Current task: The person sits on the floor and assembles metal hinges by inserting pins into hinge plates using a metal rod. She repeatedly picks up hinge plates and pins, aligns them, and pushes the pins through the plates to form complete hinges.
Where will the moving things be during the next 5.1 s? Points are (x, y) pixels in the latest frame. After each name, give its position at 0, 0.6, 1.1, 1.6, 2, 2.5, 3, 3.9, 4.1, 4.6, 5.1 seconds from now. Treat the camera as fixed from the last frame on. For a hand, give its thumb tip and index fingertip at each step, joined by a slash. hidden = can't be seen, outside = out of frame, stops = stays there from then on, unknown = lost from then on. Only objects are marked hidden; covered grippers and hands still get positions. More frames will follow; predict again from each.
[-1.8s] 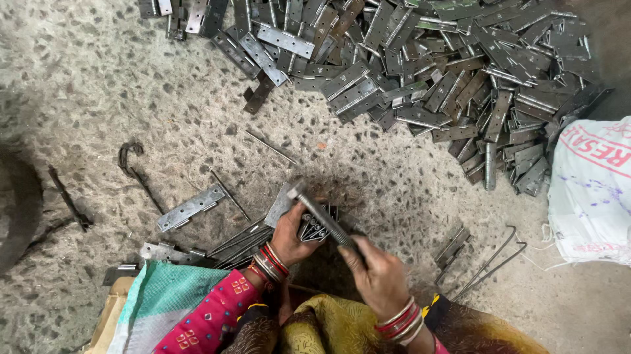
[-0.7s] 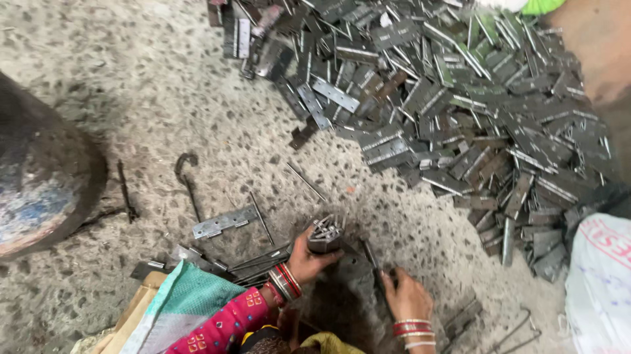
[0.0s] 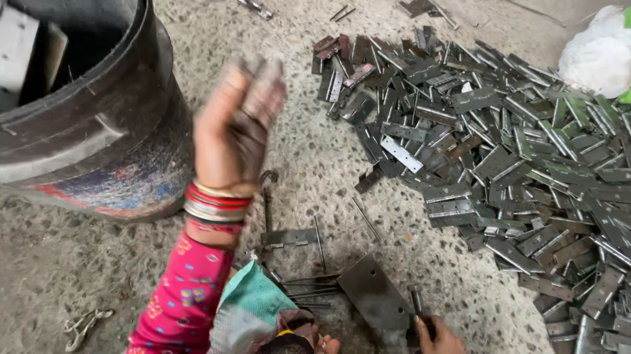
thick metal rod: (419, 311) (431, 321) (426, 345) stops
long bent wire hook: outside outside outside outside outside (353, 299) (329, 260) (415, 172) (426, 217) (425, 132) (441, 148)
shiny silver hinge: (401, 153) (401, 153) (401, 153) (401, 153) (401, 153) (401, 153) (401, 153) (391, 149) (387, 182) hidden hidden
left hand: (226, 85)/(243, 59) (299, 219)/(294, 209) (286, 258)/(281, 248) (279, 253)/(273, 245) (297, 243)/(290, 237) (334, 263)/(336, 272) (298, 219)/(307, 227) (319, 241)/(319, 239) (322, 244)/(321, 239) (323, 248)/(321, 242) (321, 250)/(317, 243)
right hand: (415, 318)/(425, 317) (430, 321)/(440, 325) outside outside outside (362, 312)/(371, 301) (357, 313)/(360, 293) (439, 231)/(429, 197) (443, 297)/(437, 258) (432, 182)/(437, 160) (462, 203)/(456, 175)

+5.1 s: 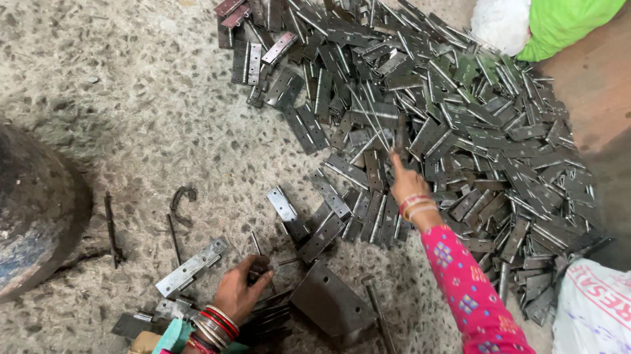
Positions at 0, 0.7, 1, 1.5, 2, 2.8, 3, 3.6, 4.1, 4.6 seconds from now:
long bent wire hook: (378, 126) (346, 168) (290, 60) (371, 199) (359, 91) (366, 207) (370, 208) (310, 99) (382, 197) (374, 130)
left hand: (269, 273)/(262, 263) (274, 280)/(262, 259) (275, 279)/(264, 261) (275, 283)/(265, 261) (281, 283)/(271, 263) (281, 284)/(272, 267) (281, 283)/(272, 262) (281, 287)/(272, 268) (280, 282)/(272, 264) (278, 279)/(272, 265)
right hand: (402, 182)/(394, 153) (371, 227)/(372, 201) (335, 106)/(317, 79) (412, 265)/(401, 234) (374, 148)/(373, 116) (399, 291)/(391, 248) (400, 284)/(399, 248) (357, 154)/(336, 122) (409, 256)/(407, 224) (398, 189)/(389, 154)

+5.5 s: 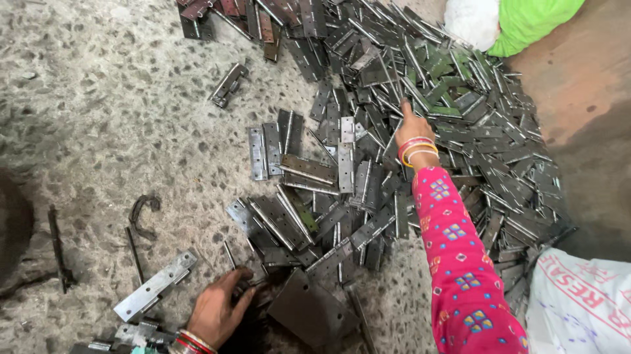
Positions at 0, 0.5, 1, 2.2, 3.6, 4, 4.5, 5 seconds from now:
long bent wire hook: (394, 81) (406, 128) (409, 276) (402, 233) (350, 230) (388, 167) (330, 237) (314, 124)
right hand: (407, 129)/(406, 101) (418, 187)/(415, 149) outside/(437, 334) (409, 317)/(417, 274) (386, 333)/(384, 282) (392, 217)/(398, 182) (361, 329)/(360, 280) (353, 182)/(337, 148)

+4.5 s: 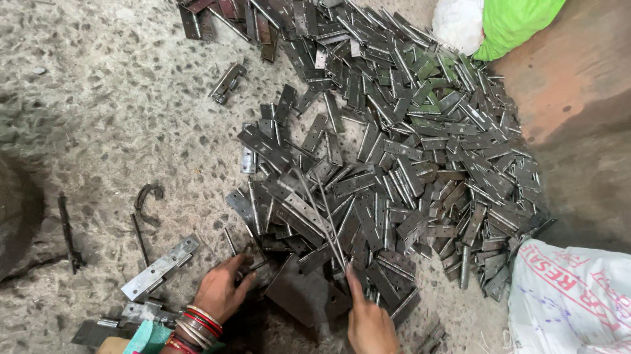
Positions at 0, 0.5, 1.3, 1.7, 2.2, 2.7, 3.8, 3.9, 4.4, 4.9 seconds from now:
long bent wire hook: (325, 221) (309, 118) (351, 179) (353, 219) (387, 263) (421, 257) (416, 270) stops
left hand: (251, 276)/(243, 259) (250, 277)/(240, 257) (248, 280)/(242, 266) (250, 279)/(245, 266) (255, 279)/(244, 267) (278, 292)/(290, 277) (289, 296)/(273, 283) (293, 299)/(275, 285) (286, 295)/(281, 285) (285, 296)/(283, 286)
right hand: (355, 308)/(354, 262) (346, 174)/(331, 141) (376, 251)/(377, 219) (377, 301)/(375, 256) (390, 337)/(404, 308) (408, 315)/(423, 305) (309, 316)/(307, 297) (302, 320)/(306, 296) (304, 324)/(304, 300) (309, 314)/(301, 303)

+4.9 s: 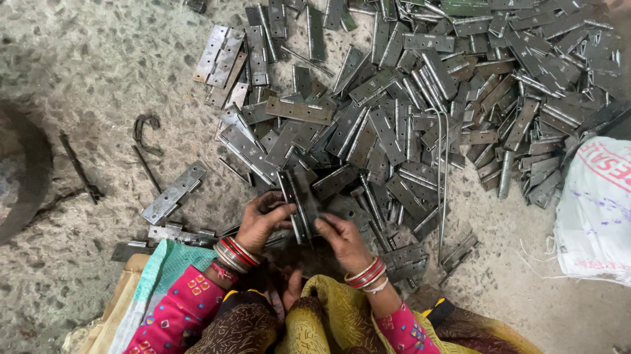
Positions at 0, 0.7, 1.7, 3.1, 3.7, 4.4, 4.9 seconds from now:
stack of dark metal hinges: (298, 205) (197, 175) (218, 186) (203, 181) (208, 188) (207, 173) (186, 139)
dark metal hinge: hidden hidden hidden hidden (246, 165) (285, 161) (61, 231)
left hand: (290, 206)/(291, 197) (196, 156)/(210, 152) (233, 171)/(231, 165) (214, 167)/(216, 164) (215, 169)/(217, 166) (217, 166)/(216, 169) (203, 140)/(207, 152)
right hand: (316, 222)/(311, 214) (254, 169)/(265, 148) (259, 179)/(262, 172) (237, 146)/(248, 130) (230, 176)/(246, 171) (277, 184)/(291, 180) (159, 182)/(169, 166)

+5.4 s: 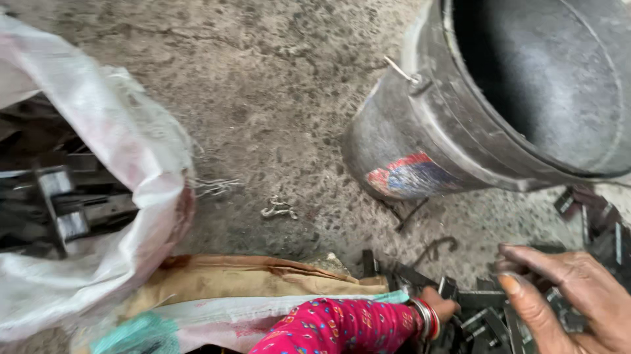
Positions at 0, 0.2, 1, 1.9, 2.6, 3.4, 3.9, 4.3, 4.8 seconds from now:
stack of dark metal hinges: (448, 290) (448, 297) (438, 307) (462, 329) (464, 338) (454, 329) stops
left hand: (456, 309)/(439, 309) (460, 312)/(443, 309) (453, 314)/(442, 305) (476, 336)/(469, 339) (482, 327)/(473, 343) (468, 337)/(462, 333) (466, 330)/(459, 323) (466, 330)/(459, 324) (467, 333)/(460, 328)
right hand: (493, 265)/(501, 233) (573, 343)/(581, 336) outside outside outside outside outside outside outside

